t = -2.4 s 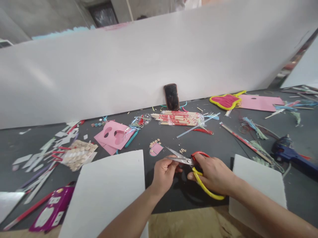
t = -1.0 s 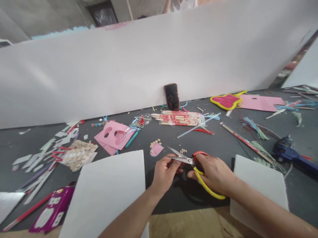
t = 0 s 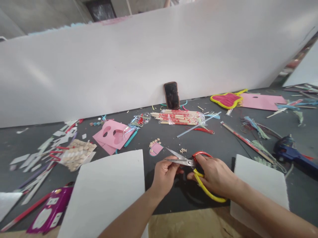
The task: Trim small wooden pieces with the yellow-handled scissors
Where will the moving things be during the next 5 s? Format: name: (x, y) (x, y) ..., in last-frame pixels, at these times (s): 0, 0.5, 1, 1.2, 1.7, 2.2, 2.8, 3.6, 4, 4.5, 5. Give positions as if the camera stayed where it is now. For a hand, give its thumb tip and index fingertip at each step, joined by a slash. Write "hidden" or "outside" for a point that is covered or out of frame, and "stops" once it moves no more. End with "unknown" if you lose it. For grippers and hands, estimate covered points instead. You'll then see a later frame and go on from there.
right hand: (192, 171)/(196, 166) (190, 172)/(196, 165) (191, 175)/(197, 166) (192, 171)/(197, 165) (191, 173)/(196, 167) (190, 174)/(196, 167) (189, 175)/(197, 166) (190, 173)/(196, 168) (189, 177)/(196, 168) (192, 175)/(197, 169) (188, 183)/(196, 169)

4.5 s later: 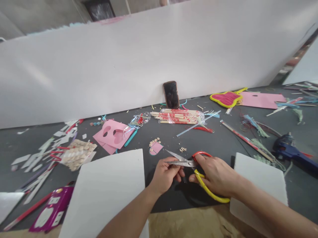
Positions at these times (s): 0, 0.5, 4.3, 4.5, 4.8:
yellow and red handled scissors: (193, 165) (193, 164) hidden hidden (218, 138)
left hand: (183, 162)/(183, 170) (183, 162)/(182, 169) (101, 113)/(98, 113) (101, 110)/(103, 114) (150, 132)/(152, 136)
right hand: (192, 173)/(197, 167) (188, 182)/(196, 168) unknown

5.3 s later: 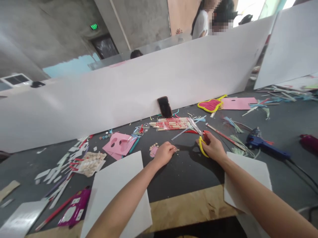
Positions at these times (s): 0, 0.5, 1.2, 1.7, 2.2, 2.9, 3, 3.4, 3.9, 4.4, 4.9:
yellow and red handled scissors: (201, 136) (214, 129) (200, 141) (183, 152) (195, 139) (181, 146) (182, 148) (180, 155) (179, 156) stops
short wooden stick: hidden (237, 212) (197, 182) (164, 152) (166, 155) (163, 155) (163, 155) (163, 156) stops
small white foam sheet: (248, 183) (248, 185) (229, 181) stops
left hand: (175, 148)/(176, 151) (229, 208)/(229, 205) (195, 183)/(201, 179) (164, 151)/(164, 151) (166, 155)/(167, 155) (164, 154)/(165, 155) (162, 153)/(164, 153) (164, 153)/(164, 154) (167, 154)/(166, 157) stops
right hand: (197, 141)/(203, 141) (208, 130)/(204, 132) (196, 148)/(202, 147) (181, 161)/(183, 151) (190, 146)/(191, 144) (180, 152)/(184, 146) (181, 154)/(184, 148) (180, 161)/(182, 153) (181, 162)/(182, 155) (179, 163)/(182, 158) (178, 163)/(181, 157)

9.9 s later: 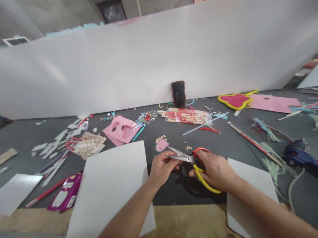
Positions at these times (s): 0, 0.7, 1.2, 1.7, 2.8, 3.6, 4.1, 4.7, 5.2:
right hand: (191, 168)/(197, 161) (191, 169)/(196, 162) (190, 168)/(197, 163) (190, 170)/(196, 155) (191, 170)/(196, 161) (190, 176)/(195, 159) (190, 172)/(195, 163) (190, 170)/(196, 161) (191, 174)/(195, 158)

